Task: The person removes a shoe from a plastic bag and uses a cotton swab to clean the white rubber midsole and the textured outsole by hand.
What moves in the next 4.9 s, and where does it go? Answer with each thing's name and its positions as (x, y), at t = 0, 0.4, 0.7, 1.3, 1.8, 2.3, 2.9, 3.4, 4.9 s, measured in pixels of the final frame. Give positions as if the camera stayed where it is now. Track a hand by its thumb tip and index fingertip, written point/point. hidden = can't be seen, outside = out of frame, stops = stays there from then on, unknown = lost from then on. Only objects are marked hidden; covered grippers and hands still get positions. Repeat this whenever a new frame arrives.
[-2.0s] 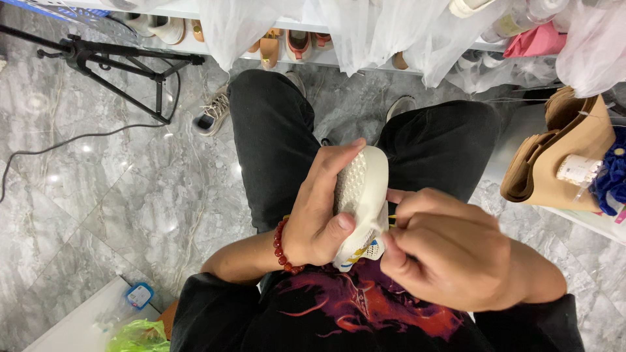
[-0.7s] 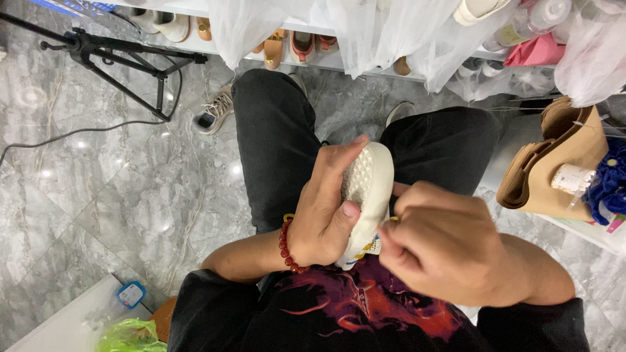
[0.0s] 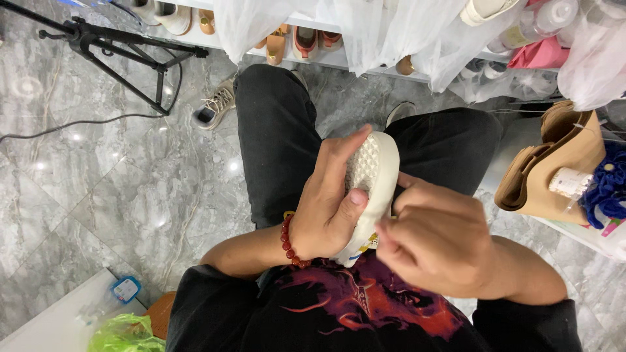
white mesh shoe with yellow and blue stripes: (373, 196) (367, 192) (371, 195) (373, 204) (382, 218) (384, 221) (377, 221) (376, 201) (374, 192)
cotton swab: (379, 225) (372, 226) (385, 220) (401, 223) (417, 226) (420, 216) (419, 231) (416, 214) (418, 204)
left hand: (362, 193)/(358, 134) (356, 192)/(353, 132) (358, 194)/(353, 132) (354, 214)/(360, 142) (360, 247)/(378, 158) (364, 246)/(382, 164) (351, 225)/(385, 150) (378, 223)/(389, 131) (383, 208)/(377, 130)
right hand: (375, 216)/(395, 228) (369, 226)/(393, 243) (375, 216)/(395, 227) (383, 234)/(408, 247) (409, 224)/(429, 230) (408, 221)/(437, 238) (403, 215)/(418, 217) (389, 203)/(410, 214) (392, 195)/(409, 192)

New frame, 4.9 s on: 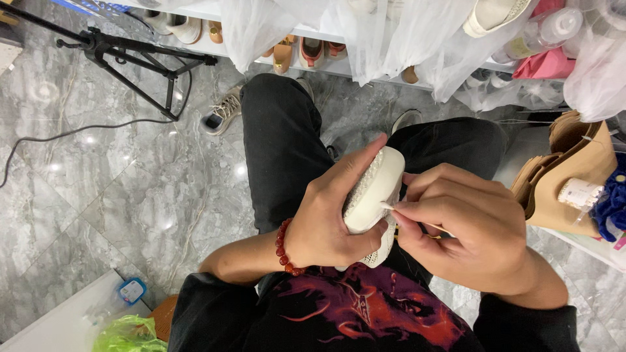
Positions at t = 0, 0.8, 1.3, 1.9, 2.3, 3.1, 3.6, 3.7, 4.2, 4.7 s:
white mesh shoe with yellow and blue stripes: (374, 203) (371, 202) (369, 201) (368, 202) (369, 204) (370, 202) (341, 160) stops
cotton swab: (416, 218) (386, 220) (386, 214) (386, 207) (387, 203) (444, 198) (479, 195) (463, 203) (395, 212) (407, 221)
left hand: (383, 219)/(377, 142) (381, 220)/(376, 139) (380, 215)/(376, 135) (377, 213)/(377, 136) (379, 214)/(380, 137) (379, 214)/(379, 141) (287, 104)/(334, 78) (282, 102)/(330, 77) (311, 157)/(320, 80) (318, 171)/(292, 72)
right hand: (391, 207)/(407, 205) (382, 208)/(396, 215) (378, 205)/(397, 220) (377, 209)/(392, 219) (381, 202)/(400, 217) (377, 208)/(394, 220) (488, 193)/(474, 192) (460, 208)/(452, 204) (405, 214)/(395, 216) (414, 223)/(400, 225)

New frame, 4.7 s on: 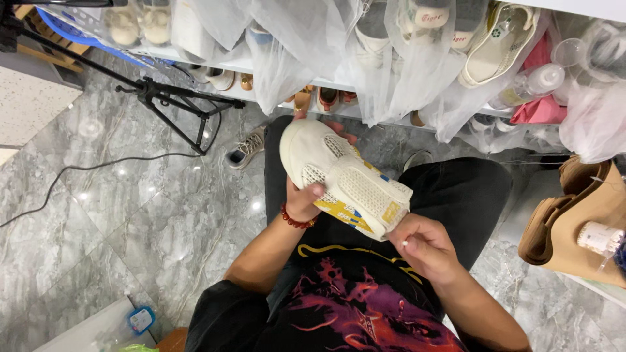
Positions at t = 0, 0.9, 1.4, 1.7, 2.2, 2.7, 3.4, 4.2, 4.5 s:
white mesh shoe with yellow and blue stripes: (344, 181) (341, 195) (344, 218) stops
cotton swab: (406, 243) (422, 224) (377, 211) (379, 210) (372, 215) (372, 211) (373, 204) hidden hidden
left hand: (324, 189)/(306, 111) (350, 208)/(338, 142) (324, 200)/(343, 158) (328, 210)/(350, 162) (328, 209)/(351, 162) (329, 210)/(352, 161) (331, 207)/(352, 160) (325, 202)/(348, 158) (326, 197)/(345, 157)
right hand: (412, 245)/(399, 248) (421, 229)/(421, 227) (367, 211)/(372, 206) (363, 205)/(374, 206) (361, 208)/(380, 215) (360, 207)/(376, 212) (359, 203)/(382, 216) (351, 208)/(360, 213) (352, 205)/(361, 208)

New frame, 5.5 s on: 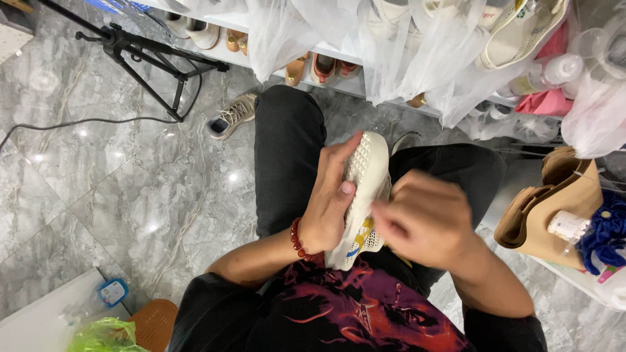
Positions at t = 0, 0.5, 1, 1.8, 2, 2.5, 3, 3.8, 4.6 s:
white mesh shoe with yellow and blue stripes: (363, 203) (353, 207) (348, 212) (352, 238) (354, 240) (359, 240) (401, 237) (429, 236) (433, 232)
cotton swab: hidden (415, 187) (392, 207) (382, 230) (386, 237) (397, 242) (449, 242) (483, 254) (486, 253)
left hand: (346, 184)/(355, 135) (320, 190)/(369, 150) (366, 233)/(356, 192) (367, 264)/(364, 231) (366, 267)/(366, 235) (370, 266)/(375, 237) (409, 265)/(421, 237) (438, 264)/(448, 238) (444, 260)/(451, 233)
right hand: (374, 195)/(390, 208) (420, 191)/(417, 188) (389, 209)/(389, 202) (380, 235)/(386, 231) (385, 241)/(392, 236) (396, 245)/(403, 240) (441, 250)/(449, 247) (473, 257)/(496, 266) (481, 261)/(494, 262)

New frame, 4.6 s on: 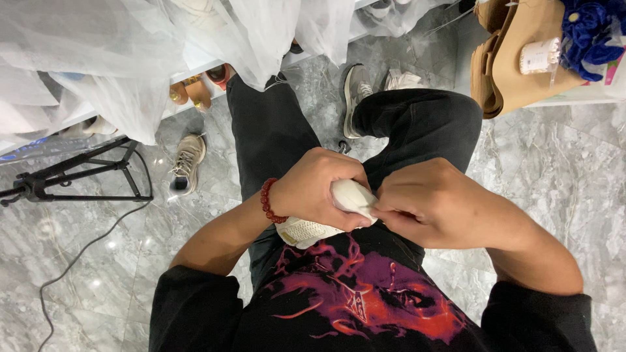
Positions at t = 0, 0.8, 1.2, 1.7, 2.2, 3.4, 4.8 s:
white mesh shoe with yellow and blue stripes: (342, 205) (345, 196) (345, 177) (327, 185) (288, 208) (296, 228) (303, 218)
cotton swab: (381, 209) (402, 192) (392, 164) (379, 178) (333, 172) (340, 213) (346, 209)
left hand: (364, 227)/(361, 195) (369, 216)/(365, 171) (374, 191)/(358, 144) (356, 200)/(335, 148) (318, 211)/(299, 163) (328, 233)/(292, 203) (331, 220)/(295, 195)
right hand: (382, 219)/(390, 215) (392, 195)/(397, 196) (389, 170)/(395, 171) (368, 184)/(372, 181) (328, 182)/(335, 177) (330, 227)/(345, 216) (335, 217)/(356, 207)

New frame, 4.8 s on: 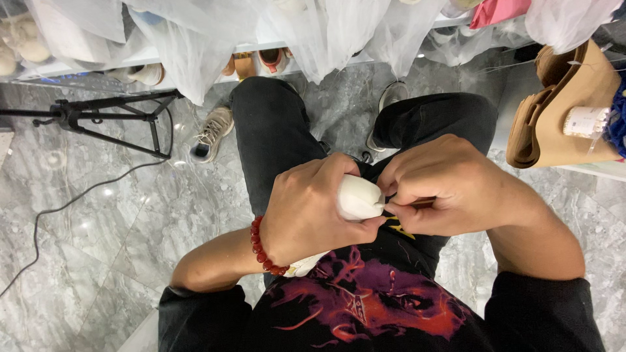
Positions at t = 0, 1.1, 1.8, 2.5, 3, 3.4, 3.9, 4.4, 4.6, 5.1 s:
white mesh shoe with yellow and blue stripes: (352, 203) (351, 206) (340, 213) (346, 225) (336, 212) (329, 185) (332, 207) (339, 218) (341, 215) (307, 184)
cotton swab: (403, 203) (402, 207) (389, 188) (412, 200) (394, 208) (391, 162) (397, 195) (390, 205) (399, 195) (381, 151)
left hand: (377, 213)/(353, 179) (378, 210)/(351, 181) (374, 225)/(349, 179) (355, 247)/(365, 188) (347, 216)/(358, 164) (324, 151)/(347, 115) (337, 165)/(359, 132) (352, 182)/(363, 143) (355, 181)/(368, 142) (260, 119)/(302, 100)
right hand: (388, 208)/(415, 203) (384, 209)/(413, 208) (387, 192)/(406, 192) (393, 203)/(405, 204) (381, 206)/(408, 204) (369, 170)/(391, 172) (378, 193)/(398, 195) (380, 201)/(405, 205) (376, 196)/(400, 199) (388, 159)/(382, 142)

